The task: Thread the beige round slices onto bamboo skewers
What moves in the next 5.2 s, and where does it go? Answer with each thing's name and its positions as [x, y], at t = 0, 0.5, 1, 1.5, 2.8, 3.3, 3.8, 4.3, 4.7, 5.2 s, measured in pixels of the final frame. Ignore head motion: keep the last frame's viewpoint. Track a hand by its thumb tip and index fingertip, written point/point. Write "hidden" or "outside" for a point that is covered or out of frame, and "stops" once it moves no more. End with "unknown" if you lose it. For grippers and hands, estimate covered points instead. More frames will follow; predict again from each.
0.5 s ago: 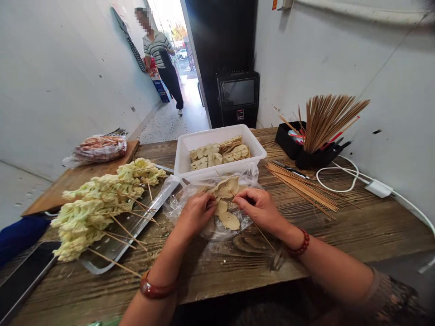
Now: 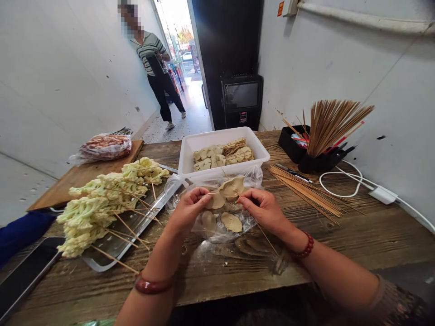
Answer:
bamboo skewer with beige slices: [235, 193] [230, 200] [226, 213] [226, 212] [227, 210] stops
beige round slice: [215, 200] [207, 190] [202, 189] [204, 189] [207, 190] [207, 190] [208, 191] stops
left hand: [214, 197]/[212, 198] [205, 193]/[205, 183] [203, 191]/[197, 180] [202, 191]/[195, 179] [205, 191]/[198, 178] [204, 192]/[199, 180] [205, 192]/[202, 182] [204, 193]/[203, 183] [203, 193]/[201, 183] [207, 194]/[205, 183]
right hand: [240, 199]/[240, 206] [236, 208]/[236, 215] [231, 217]/[233, 226] [232, 217]/[233, 226] [232, 215]/[233, 223] stops

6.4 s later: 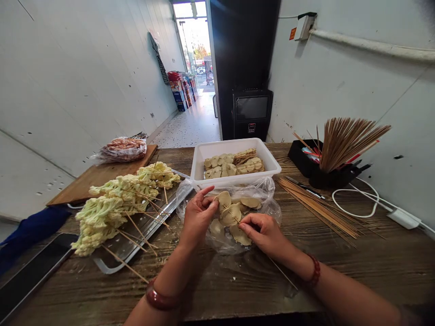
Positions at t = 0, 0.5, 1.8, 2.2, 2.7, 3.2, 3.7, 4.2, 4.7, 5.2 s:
bamboo skewer with beige slices: [235, 219] [234, 220] [233, 213] stops
beige round slice: [224, 200] [224, 201] [220, 195] [218, 194] [217, 196] [214, 192] [215, 194] stops
left hand: [221, 200]/[215, 187] [220, 199]/[213, 187] [224, 200]/[225, 198] [214, 192]/[220, 192] [212, 192]/[218, 192] [212, 192]/[218, 190] [221, 198]/[221, 192] [211, 194]/[217, 191] [216, 196]/[220, 197] [223, 201]/[220, 191]

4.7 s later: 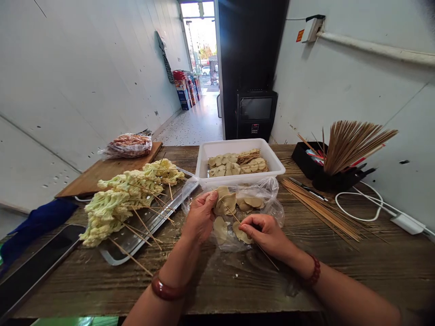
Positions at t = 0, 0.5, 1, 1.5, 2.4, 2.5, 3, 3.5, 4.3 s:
left hand: [221, 193]/[225, 194] [227, 198]/[224, 189] [230, 200]/[227, 192] [225, 197]/[219, 186] [221, 194]/[223, 195] [220, 193]/[222, 192] [225, 196]/[219, 187] [228, 197]/[220, 186] [221, 194]/[225, 195]

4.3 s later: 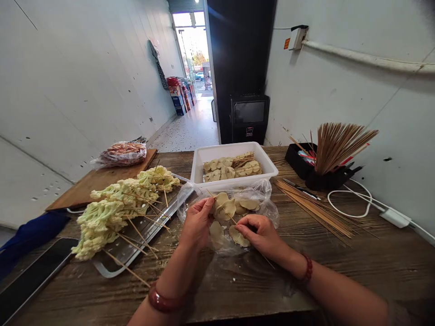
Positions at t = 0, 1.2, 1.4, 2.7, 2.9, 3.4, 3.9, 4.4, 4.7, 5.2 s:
bamboo skewer with beige slices: [231, 218] [232, 216] [236, 212] [252, 190] [254, 190] [249, 196] [235, 218] [232, 223] stops
beige round slice: [221, 201] [220, 198] [222, 197] [244, 173] [244, 173] [238, 180] [220, 205] [218, 210] stops
beige round slice: hidden hidden hidden hidden hidden [222, 197] [205, 194] stops
left hand: [217, 199]/[221, 200] [224, 203]/[224, 202] [222, 200]/[223, 197] [249, 208]/[251, 207] [251, 204]/[253, 208] [219, 195]/[220, 192] [201, 194]/[202, 189] [199, 195]/[200, 190] [197, 194]/[198, 190] [201, 194]/[201, 190]
right hand: [238, 226]/[238, 234] [238, 225]/[237, 231] [242, 220]/[241, 227] [261, 202]/[257, 207] [261, 201]/[257, 206] [257, 209]/[255, 215] [246, 228]/[245, 237] [243, 233]/[243, 242] stops

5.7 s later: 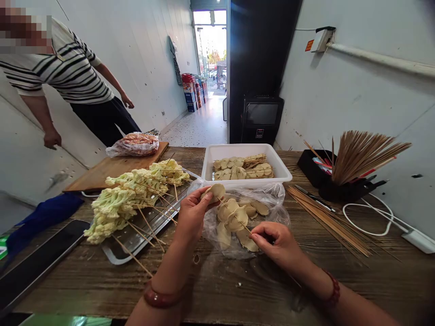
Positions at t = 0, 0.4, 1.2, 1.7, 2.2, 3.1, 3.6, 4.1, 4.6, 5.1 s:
right hand: [253, 234]/[252, 243] [253, 233]/[252, 243] [252, 233]/[251, 241] [252, 234]/[251, 243] [252, 234]/[252, 243] [252, 233]/[250, 241] [251, 233]/[250, 241] [253, 234]/[247, 238] stops

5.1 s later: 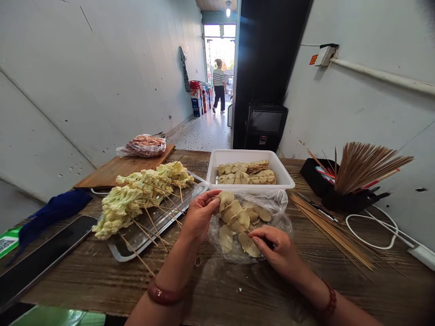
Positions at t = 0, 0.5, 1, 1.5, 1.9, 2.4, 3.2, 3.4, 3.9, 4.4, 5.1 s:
bamboo skewer with beige slices: [243, 225] [243, 225] [244, 226] [244, 223] [239, 223] [238, 226] [242, 216] [242, 216] [240, 219] [232, 216] [235, 216]
beige round slice: [231, 211] [231, 212] [232, 211] [233, 207] [228, 205] [227, 208] [231, 199] [231, 197] [229, 198] [222, 196] [225, 197]
beige round slice: [226, 199] [225, 200] [227, 200] [226, 197] [221, 196] [221, 198] [224, 191] [224, 189] [222, 190] [216, 188] [220, 187]
left hand: [223, 199]/[222, 193] [222, 197]/[221, 188] [225, 202]/[222, 185] [221, 195]/[227, 196] [220, 194]/[223, 195] [221, 194]/[223, 196] [223, 194]/[231, 194] [235, 204]/[236, 199] [236, 203]/[234, 198] [232, 202]/[229, 198] [229, 199]/[229, 196]
right hand: [254, 238]/[248, 241] [255, 239]/[249, 244] [254, 238]/[249, 243] [254, 235]/[248, 239] [250, 239]/[246, 243] [248, 241]/[248, 251] [250, 232]/[248, 240] [249, 231]/[247, 239] [244, 234]/[243, 242] [238, 231]/[238, 240] [240, 231]/[241, 240]

